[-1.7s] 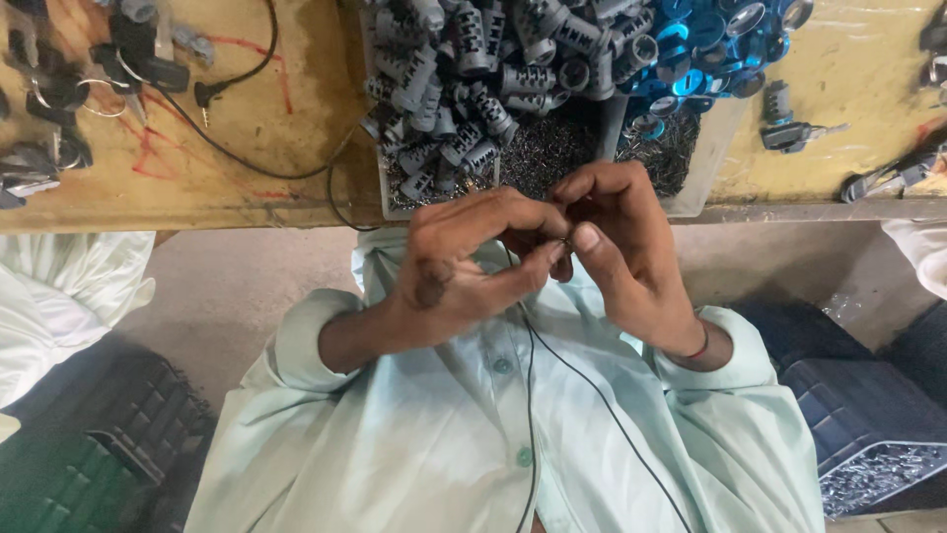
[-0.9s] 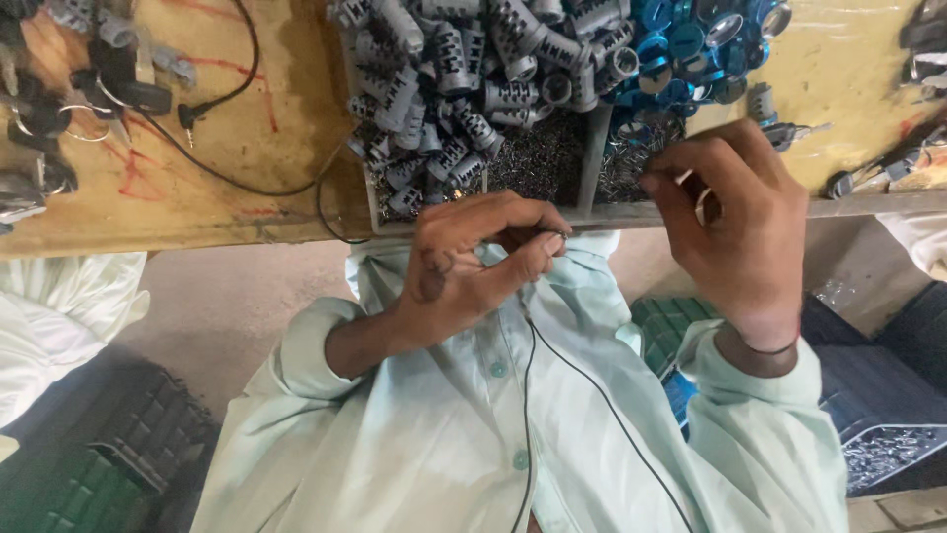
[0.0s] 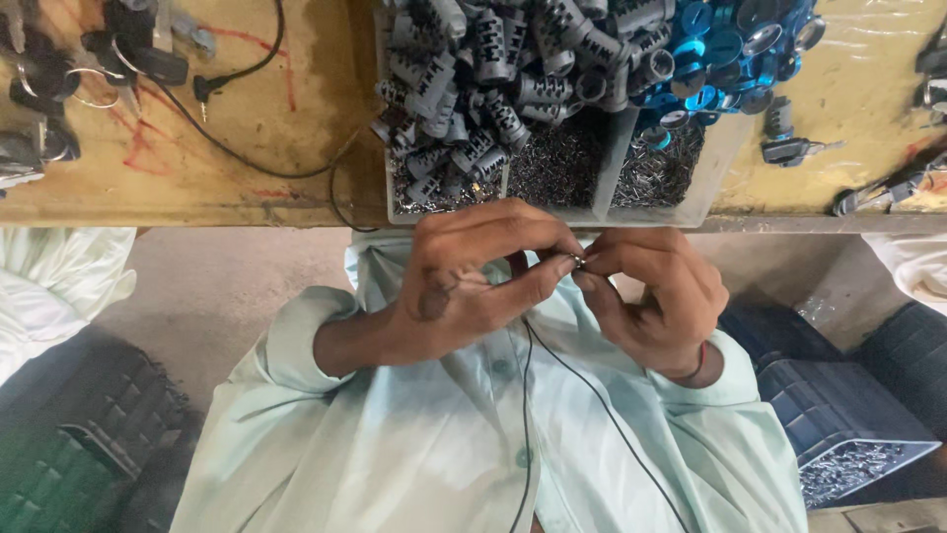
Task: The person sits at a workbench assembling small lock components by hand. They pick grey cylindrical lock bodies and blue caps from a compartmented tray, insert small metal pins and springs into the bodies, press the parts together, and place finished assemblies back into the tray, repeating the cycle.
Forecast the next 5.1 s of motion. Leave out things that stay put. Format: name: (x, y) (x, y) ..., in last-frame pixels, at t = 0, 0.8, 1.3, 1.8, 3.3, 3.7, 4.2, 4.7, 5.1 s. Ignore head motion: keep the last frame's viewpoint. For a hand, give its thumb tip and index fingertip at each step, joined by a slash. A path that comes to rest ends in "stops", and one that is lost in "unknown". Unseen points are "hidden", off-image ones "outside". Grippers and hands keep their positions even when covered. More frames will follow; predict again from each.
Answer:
grey slotted lock body: hidden hidden hidden hidden (593, 241) (580, 242) (571, 258) (573, 268) (602, 256)
blue lock cap: (657, 138) (657, 138) (657, 138) (657, 138) (657, 138) (657, 138) (657, 138) (638, 201) (624, 250)
left hand: (561, 266)/(569, 245) (549, 287)/(565, 268) (546, 288)/(561, 268) (545, 299)/(548, 280) (570, 254)/(557, 243) (570, 247)/(560, 240) (576, 278)/(578, 255) (574, 275)/(587, 267) (584, 272)/(585, 266)
right hand: (578, 265)/(605, 252) (573, 288)/(580, 271) (577, 279)/(578, 273) (574, 286)/(569, 276) (614, 223)/(608, 222) (602, 225)/(595, 227) (690, 150)/(708, 129) (675, 172)/(695, 165) (629, 255)/(637, 240)

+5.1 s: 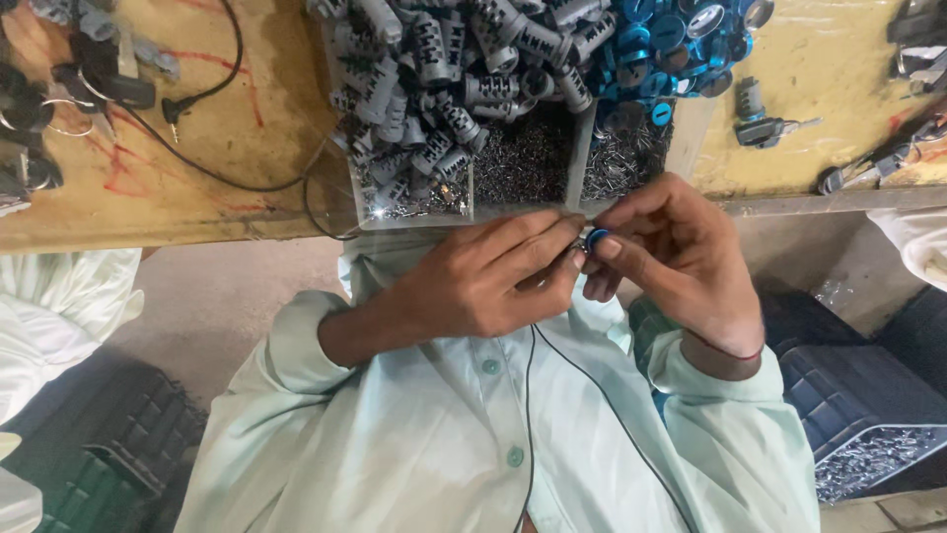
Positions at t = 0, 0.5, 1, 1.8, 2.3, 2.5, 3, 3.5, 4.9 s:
grey lock cylinder with black keys: (756, 120) (756, 120) (756, 120) (769, 155) (592, 229) (573, 257) hidden hidden hidden
grey slotted lock body: (577, 247) (571, 281) (566, 252) (566, 251) (560, 253) (579, 284) hidden hidden hidden
blue lock cap: (596, 240) (585, 282) (588, 254) (589, 253) (578, 255) (592, 287) hidden hidden hidden
left hand: (561, 264)/(560, 258) (582, 291)/(586, 258) (579, 273)/(591, 233) (576, 266)/(588, 230) (564, 269)/(569, 230) (568, 293)/(563, 270) (434, 215)/(437, 196) (427, 222)/(431, 203) (524, 233)/(537, 206)
right hand: (608, 245)/(614, 229) (598, 269)/(597, 234) (770, 170)/(786, 127) (776, 168)/(804, 142) (582, 280)/(599, 230) (566, 323)/(559, 236) (550, 183)/(559, 171) (546, 187)/(544, 171) (552, 217)/(547, 214)

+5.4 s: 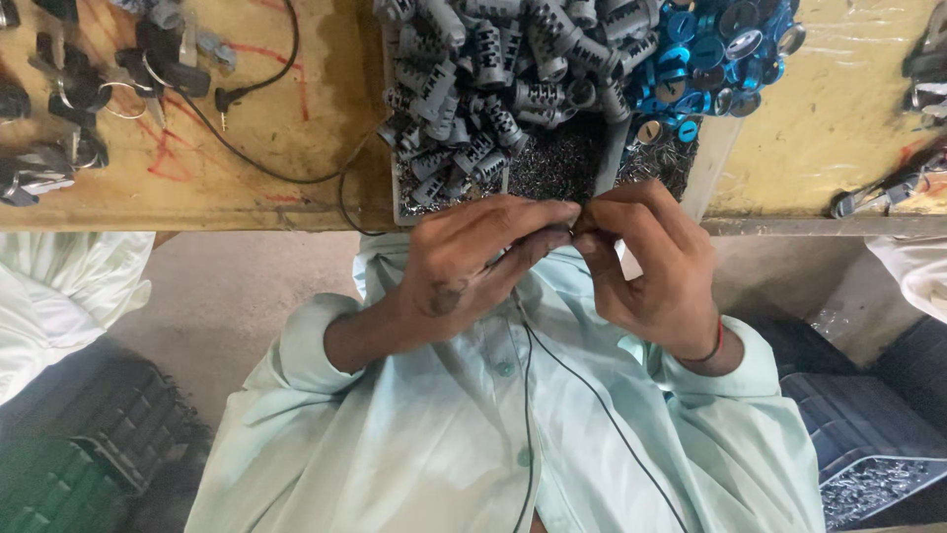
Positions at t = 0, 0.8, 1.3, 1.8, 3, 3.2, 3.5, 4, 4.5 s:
left hand: (553, 241)/(560, 219) (562, 247)/(560, 234) (569, 248)/(576, 240) (563, 272)/(571, 254) (560, 283)/(562, 273) stops
right hand: (584, 230)/(591, 217) (660, 197)/(680, 187) (585, 253)/(602, 240) (584, 269)/(599, 258) (685, 186)/(707, 175) (683, 178)/(699, 166) (697, 189)/(701, 178) (704, 185)/(711, 186) (713, 193)/(708, 201)

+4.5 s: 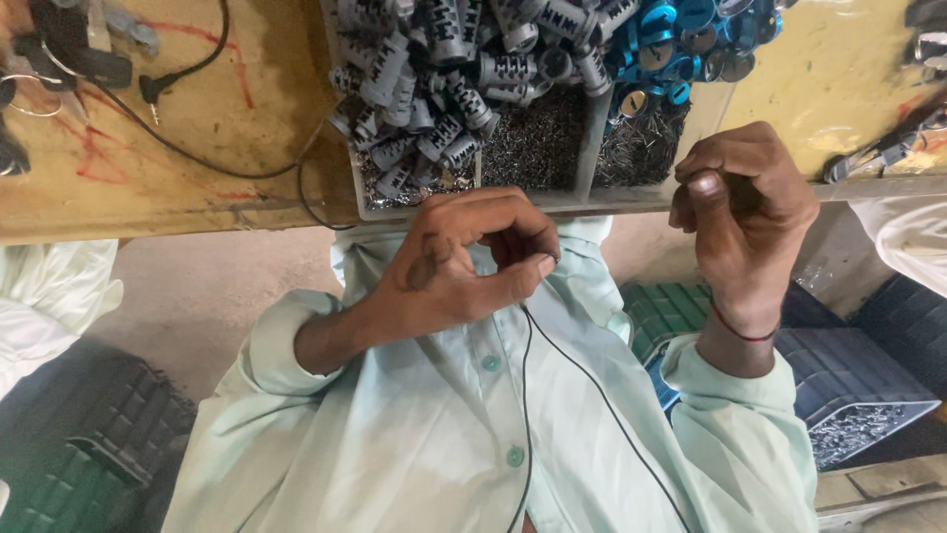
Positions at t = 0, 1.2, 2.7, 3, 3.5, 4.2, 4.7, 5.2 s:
grey slotted lock body: (593, 74) (599, 82) (555, 224) (546, 261) (569, 245) (561, 256) (553, 231) (566, 238)
blue lock cap: (678, 92) (678, 92) (678, 92) (678, 92) (644, 211) (577, 258) (575, 238) (582, 238)
left hand: (548, 268)/(548, 254) (551, 300)/(556, 286) (553, 237)/(541, 222) (560, 276)/(563, 250) (550, 270)/(574, 259) (555, 280)/(561, 269) (568, 258)/(583, 219) (563, 241)/(587, 207)
right hand: (703, 161)/(698, 169) (596, 103)/(622, 76) (581, 222)/(569, 213) (602, 193)/(615, 167) (650, 209)/(656, 189) (596, 264)/(603, 212) (855, 25)/outside (643, 232)/(642, 214)

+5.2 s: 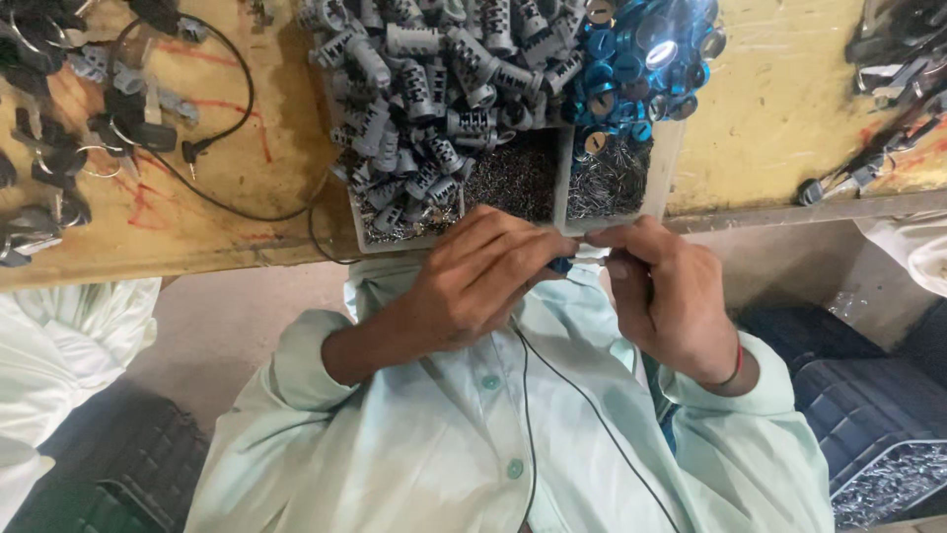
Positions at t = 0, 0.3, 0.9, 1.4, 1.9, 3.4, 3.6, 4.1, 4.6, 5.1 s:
grey slotted lock body: (549, 266) (603, 217) (742, 89) stops
blue lock cap: (562, 265) (614, 220) (732, 120) stops
black-headed keys on ring: (604, 259) (645, 225) (736, 150) stops
left hand: (545, 269)/(560, 236) (545, 297)/(543, 277) (420, 266)/(432, 218) (448, 262)/(441, 241) (504, 249)/(507, 232) (526, 263)/(528, 246) (530, 262)/(531, 245) (535, 275)/(544, 260) (533, 272)/(543, 257) (518, 301)/(526, 287)
right hand: (623, 258)/(617, 241) (586, 294)/(559, 245) (567, 196)/(574, 171) (538, 195)/(542, 178) (558, 248)/(563, 239) (621, 198)/(635, 188) (605, 224)/(612, 215) (562, 282)/(572, 267) (560, 264)/(574, 252) (550, 294)/(550, 283)

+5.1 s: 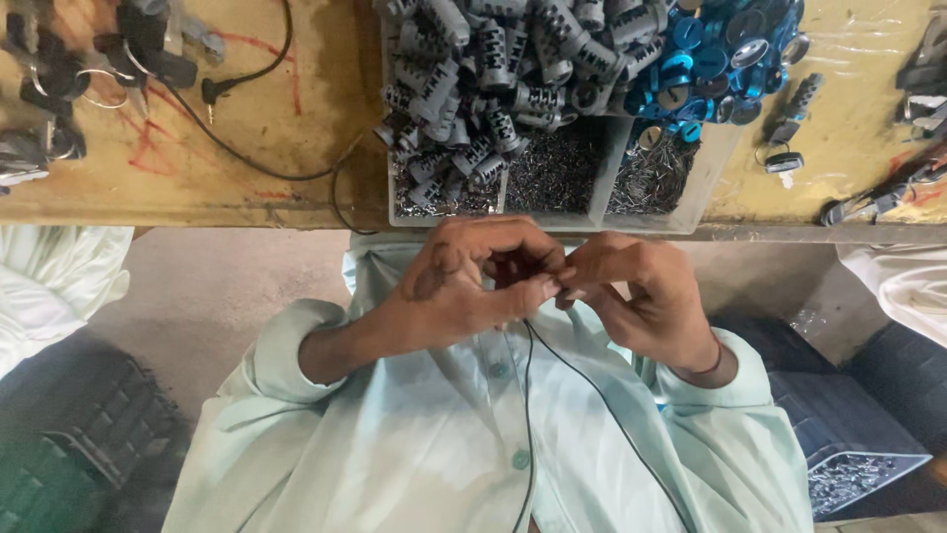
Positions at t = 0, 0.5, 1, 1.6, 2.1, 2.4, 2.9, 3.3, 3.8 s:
grey slotted lock body: hidden hidden (577, 240) (565, 241) (564, 231) (551, 252) (570, 253) (585, 268) (571, 275)
blue lock cap: (690, 130) (690, 130) (690, 130) (690, 130) (690, 130) (690, 130) (666, 226) (609, 263) (585, 273)
left hand: (551, 291)/(557, 277) (550, 314)/(554, 305) (535, 287)/(540, 281) (552, 259)/(535, 254) (561, 258)/(552, 231) (567, 268)/(556, 238) (563, 281)/(571, 270) (571, 284)/(556, 286) (577, 283)/(594, 242)
right hand: (575, 286)/(580, 275) (532, 162)/(540, 142) (569, 262)/(572, 227) (592, 238)/(573, 234) (589, 243)/(590, 226) (560, 267)/(586, 237) (658, 227)/(665, 203) (617, 264)/(622, 253) (578, 271)/(600, 240)

